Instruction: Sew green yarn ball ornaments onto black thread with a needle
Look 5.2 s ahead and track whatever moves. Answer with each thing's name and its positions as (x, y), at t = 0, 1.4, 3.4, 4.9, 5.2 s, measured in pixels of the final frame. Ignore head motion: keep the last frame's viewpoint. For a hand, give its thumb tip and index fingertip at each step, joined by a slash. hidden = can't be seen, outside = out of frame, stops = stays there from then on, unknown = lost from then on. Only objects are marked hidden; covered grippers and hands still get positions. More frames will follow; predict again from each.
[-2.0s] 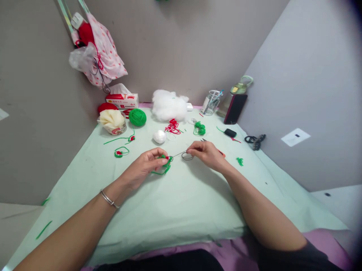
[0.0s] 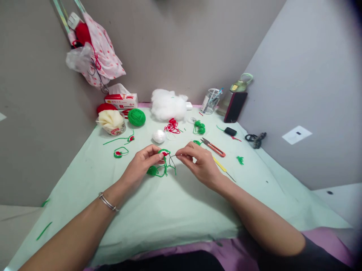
red and green crocheted watermelon slice: (165, 154) (168, 156) (149, 147) (169, 158) (171, 158)
left hand: (165, 154)/(163, 156) (168, 156)/(167, 155) (154, 147)/(147, 148) (167, 162)/(170, 164) (168, 160)/(171, 160)

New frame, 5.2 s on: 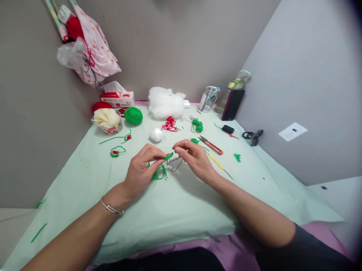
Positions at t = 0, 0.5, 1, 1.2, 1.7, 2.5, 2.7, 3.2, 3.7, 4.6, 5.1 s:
red and green crocheted watermelon slice: (168, 156) (172, 164) (169, 165) (170, 167) (167, 160) (165, 153) (165, 154) (165, 153) (168, 154) (167, 157) (158, 151)
needle with black thread: (173, 149) (202, 128) (257, 122) (264, 124) (170, 159) (177, 147) (174, 155) (172, 155) (174, 154) (168, 157) (304, 107)
left hand: (165, 159)/(168, 159) (172, 165)/(171, 164) (169, 164)/(167, 163) (170, 165)/(167, 165) (167, 160)/(165, 157) (164, 152)/(161, 156) (165, 154)/(161, 157) (164, 153)/(160, 156) (166, 155)/(164, 157) (170, 161)/(165, 162) (159, 153)/(155, 155)
right hand: (174, 150)/(173, 154) (204, 128)/(205, 130) (257, 117)/(267, 125) (261, 115)/(271, 124) (169, 163)/(169, 162) (180, 152)/(176, 151) (178, 153)/(176, 156) (178, 156)/(175, 160) (179, 155)/(174, 158) (175, 159)/(170, 163) (295, 109)/(296, 114)

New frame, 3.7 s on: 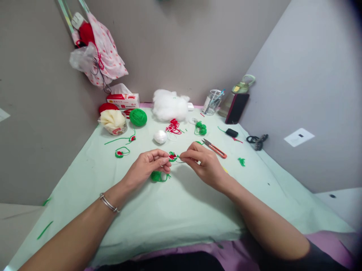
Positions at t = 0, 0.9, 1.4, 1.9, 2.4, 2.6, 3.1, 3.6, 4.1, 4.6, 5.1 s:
red and green crocheted watermelon slice: (173, 157) (171, 160) (163, 153) (166, 157) (157, 152) (162, 155) (167, 156) (168, 159) (173, 160) (173, 161) (165, 156)
needle with black thread: (179, 157) (172, 159) (311, 113) (212, 143) (272, 114) (289, 117) (177, 158) (178, 163) (175, 161) (174, 161) (229, 121)
left hand: (171, 158)/(169, 159) (174, 163)/(169, 165) (164, 155)/(160, 157) (164, 154)/(161, 158) (162, 148)/(158, 150) (164, 151)/(161, 150) (168, 156)/(166, 154) (171, 160)/(168, 158) (171, 162)/(175, 162) (174, 160)/(172, 159) (168, 155)/(161, 156)
right hand: (183, 158)/(179, 161) (180, 162)/(175, 166) (302, 115)/(303, 120) (219, 131)/(215, 126) (267, 119)/(269, 117) (282, 117)/(285, 120) (182, 160)/(180, 164) (182, 165)/(180, 168) (175, 162)/(176, 160) (176, 161)/(176, 163) (230, 126)/(228, 129)

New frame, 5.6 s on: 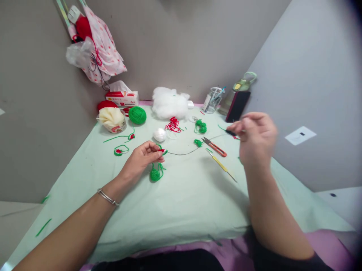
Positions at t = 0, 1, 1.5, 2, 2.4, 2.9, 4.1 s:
red and green crocheted watermelon slice: (163, 152) (172, 158) (174, 162) (174, 163) (175, 164) (171, 162) (156, 149)
needle with black thread: (240, 120) (180, 156) (180, 160) (180, 161) (178, 161) (172, 161) (313, 115)
left hand: (165, 152)/(160, 151) (170, 157)/(168, 156) (173, 160)/(171, 160) (173, 162)/(171, 162) (175, 164)/(173, 162) (175, 161)/(170, 162) (158, 147)/(150, 148)
right hand: (245, 122)/(246, 121) (185, 155)/(180, 158) (185, 158)/(180, 161) (185, 160)/(180, 163) (180, 161)/(177, 163) (179, 164)/(173, 170) (312, 115)/(312, 118)

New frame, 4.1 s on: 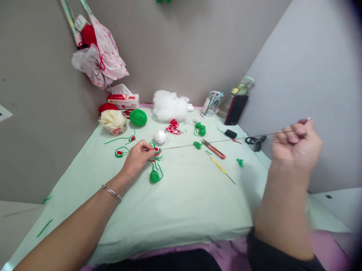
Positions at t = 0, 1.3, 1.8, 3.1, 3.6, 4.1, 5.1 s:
red and green crocheted watermelon slice: (156, 151) (165, 152) (166, 154) (170, 156) (161, 150) (165, 156) (165, 156)
red and green crocheted watermelon slice: (132, 139) (132, 139) (132, 139) (132, 139) (132, 139) (132, 139) (126, 133)
needle with black thread: (307, 120) (183, 172) (183, 172) (183, 172) (183, 172) (180, 168) (206, 132)
orange thread snips: (214, 150) (188, 149) (181, 159) (187, 150) (209, 150) (217, 152) (217, 152)
left hand: (158, 149)/(151, 150) (167, 152)/(160, 152) (167, 152)/(162, 155) (170, 154)/(166, 157) (160, 147)/(157, 150) (159, 146)/(154, 149) (131, 129)/(129, 129)
right hand: (306, 119)/(306, 122) (188, 152)/(185, 147) (178, 162)/(177, 156) (185, 153)/(183, 150) (199, 151)/(197, 154) (183, 171)/(186, 176) (205, 139)/(203, 132)

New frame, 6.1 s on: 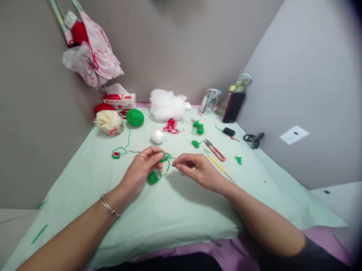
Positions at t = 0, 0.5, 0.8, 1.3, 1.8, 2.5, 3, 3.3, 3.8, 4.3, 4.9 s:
red and green crocheted watermelon slice: (165, 157) (165, 157) (165, 157) (165, 157) (166, 158) (169, 158) (168, 159) (171, 163) (170, 166) (166, 163) (163, 159)
needle with black thread: (173, 163) (173, 165) (174, 165) (173, 165) (172, 162) (173, 161) (176, 161) (174, 162) (171, 164) (218, 128) (251, 122)
left hand: (166, 154)/(165, 155) (166, 154)/(164, 155) (167, 154)/(164, 155) (167, 155)/(164, 157) (165, 154)/(166, 155) (167, 155)/(169, 155) (168, 157)/(168, 161) (171, 160)/(170, 165) (175, 167)/(169, 170) (169, 161)/(165, 166) (165, 159)/(162, 163)
right hand: (176, 166)/(174, 169) (177, 167)/(174, 171) (178, 167)/(174, 170) (177, 167)/(174, 171) (175, 164)/(172, 167) (175, 164)/(173, 167) (177, 164)/(170, 164) (175, 164)/(173, 166) (174, 166)/(172, 170) (222, 124)/(221, 130) (255, 121)/(256, 123)

